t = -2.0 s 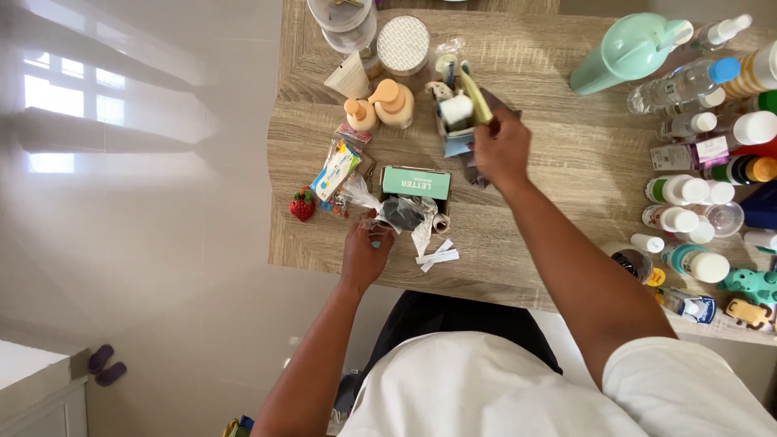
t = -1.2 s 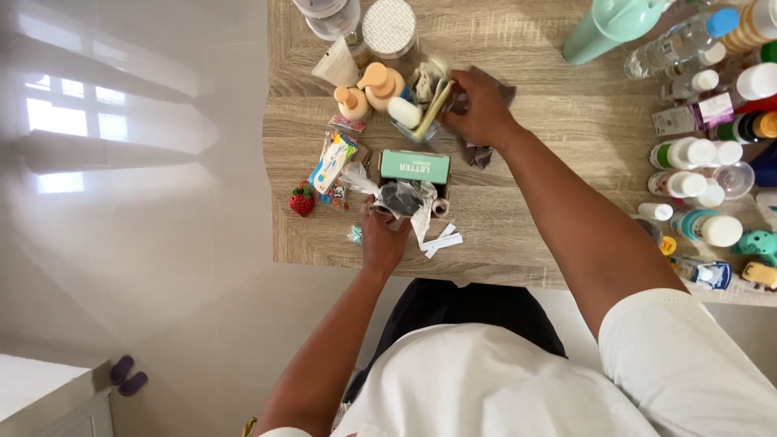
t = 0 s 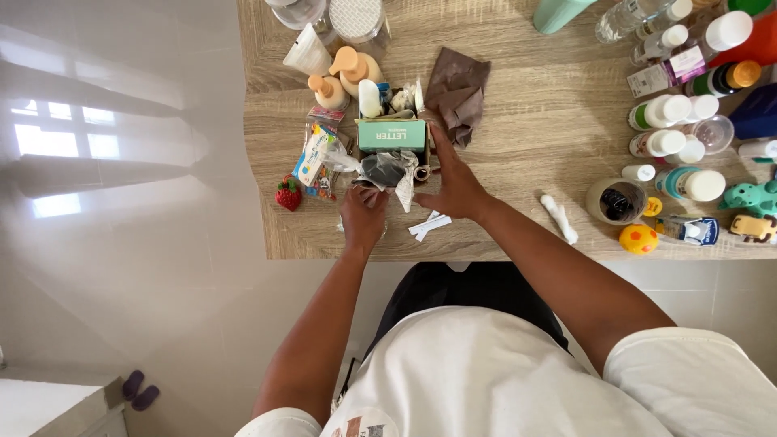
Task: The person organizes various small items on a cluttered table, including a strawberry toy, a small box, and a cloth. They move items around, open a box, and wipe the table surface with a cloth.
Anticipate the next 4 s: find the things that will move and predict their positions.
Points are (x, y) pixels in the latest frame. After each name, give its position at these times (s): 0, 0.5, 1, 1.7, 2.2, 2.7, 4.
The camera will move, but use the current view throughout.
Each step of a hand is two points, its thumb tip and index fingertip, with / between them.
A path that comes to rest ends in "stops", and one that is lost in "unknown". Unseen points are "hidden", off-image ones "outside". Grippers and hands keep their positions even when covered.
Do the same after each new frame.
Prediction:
cardboard box holding a green LETTER box and wrappers: (392, 153) (434, 151) (492, 130) (482, 153) (411, 162) (396, 154) (388, 160)
small teal packet: (348, 231) (348, 231) (348, 231) (348, 231) (348, 231) (348, 231) (327, 246)
white paper strips: (429, 225) (429, 225) (429, 225) (429, 225) (429, 225) (429, 225) (354, 211)
left hand: (387, 192)/(372, 186) (407, 212)/(381, 177) (467, 203)/(442, 137) (454, 219)/(423, 161) (379, 185)/(379, 153) (354, 160)/(362, 148) (331, 255)/(318, 240)
right hand: (421, 198)/(431, 124) (447, 199)/(457, 120) (522, 153)/(513, 130) (491, 145)/(465, 132) (437, 195)/(447, 174) (430, 196)/(434, 172) (366, 218)/(367, 207)

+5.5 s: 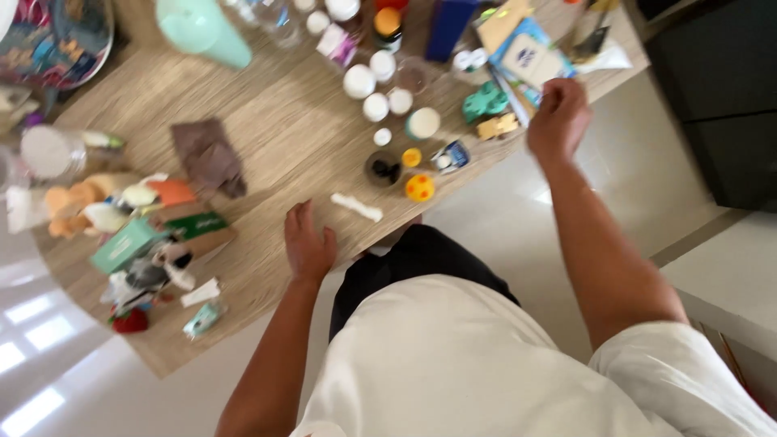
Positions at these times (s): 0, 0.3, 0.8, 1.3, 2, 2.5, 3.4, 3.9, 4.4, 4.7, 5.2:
white rolled strip: (357, 206) (357, 206) (357, 206) (362, 217) (168, 258) (135, 265) (149, 266) stops
mint green lidded tumbler: (200, 29) (200, 29) (200, 29) (200, 29) (200, 29) (200, 29) (206, 40) (101, 83) (60, 116) (60, 122) (67, 134)
brown cloth: (209, 155) (209, 155) (209, 155) (209, 155) (209, 155) (209, 155) (209, 155) (204, 157) (244, 166) (269, 193) (273, 271)
left hand: (325, 230)/(311, 201) (336, 223)/(322, 194) (334, 227)/(325, 196) (347, 212)/(345, 208) (149, 278)/(140, 270) (108, 298)/(102, 286) (126, 286)/(81, 264) (251, 208)/(240, 185) (250, 203)/(246, 197) (274, 221)/(253, 200) (244, 273)/(238, 283)
right hand: (550, 94)/(541, 92) (609, 42)/(589, 38) (606, 31)/(594, 21) (392, 214)/(386, 207) (179, 256)/(166, 248) (120, 279)/(135, 259) (187, 59)/outside (118, 115)/(87, 42) (93, 146)/(48, 85) (103, 152)/(52, 82) (236, 13)/outside

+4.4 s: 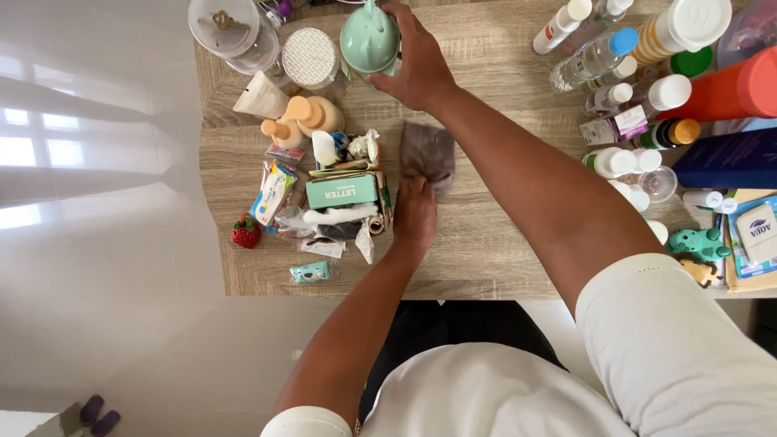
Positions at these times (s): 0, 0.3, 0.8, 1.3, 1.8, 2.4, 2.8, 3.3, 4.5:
mint green lidded tumbler: (370, 41) (368, 46) (366, 77) stops
brown cloth: (427, 155) (441, 195) (424, 278) (405, 294) (379, 301) (468, 173) (456, 68) (436, 211) (442, 226)
clear water bottle with blue cap: (591, 61) (591, 61) (582, 62) (437, 95) (351, 105) stops
left hand: (426, 198)/(430, 192) (443, 229)/(444, 202) (413, 271)/(404, 277) (388, 287)/(383, 292) (363, 297)/(354, 302) (429, 273)/(428, 249) (386, 294)/(388, 284) (405, 282)/(409, 274) (408, 271)/(407, 263)
right hand: (366, 80)/(384, 9) (369, 89)/(389, 9) (597, 50)/(617, 27) (427, 99)/(434, 81) (343, 113)/(354, 88) (470, 182)/(472, 157) (426, 78)/(422, 57) (435, 233)/(406, 222) (429, 163)/(426, 157)

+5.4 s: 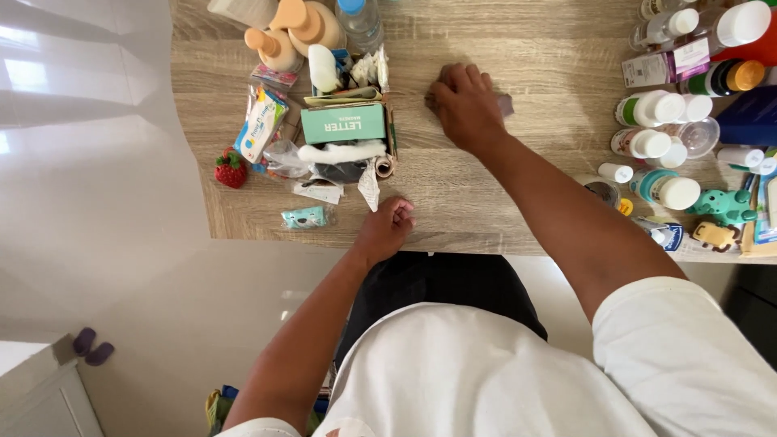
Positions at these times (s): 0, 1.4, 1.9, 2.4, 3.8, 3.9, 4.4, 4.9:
brown cloth: (467, 100) (489, 93) (490, 93) (449, 97) (464, 158) (477, 125) (564, 101) (567, 118)
left hand: (412, 220)/(411, 212) (406, 212)/(410, 212) (407, 214)/(411, 214) (408, 218)/(411, 215) (407, 207)/(402, 221) (407, 211)/(401, 222) (480, 200)/(475, 201) (546, 160)/(539, 146)
right hand: (428, 102)/(432, 89) (461, 98)/(433, 84) (482, 99)/(436, 86) (406, 101)/(400, 90) (440, 164)/(440, 151) (459, 123)/(459, 117) (550, 96)/(558, 79) (648, 126)/(681, 105)

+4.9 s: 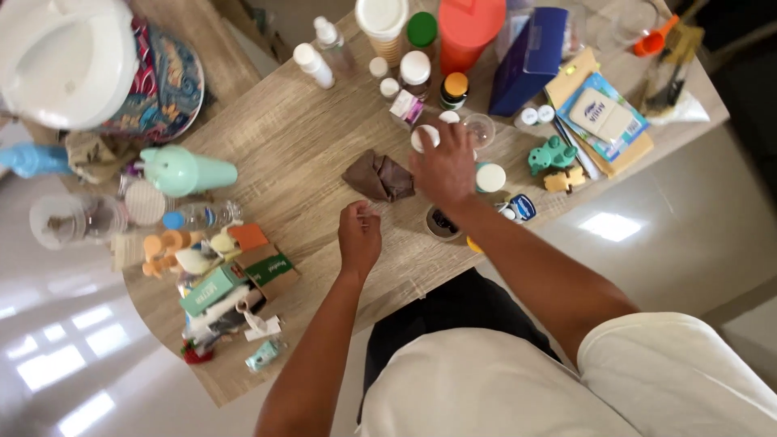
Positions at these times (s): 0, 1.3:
white pill bottle with green label: (425, 138) (276, 191)
left hand: (372, 216)/(367, 208) (351, 313)/(344, 290)
right hand: (414, 154)/(415, 134) (263, 204)/(253, 188)

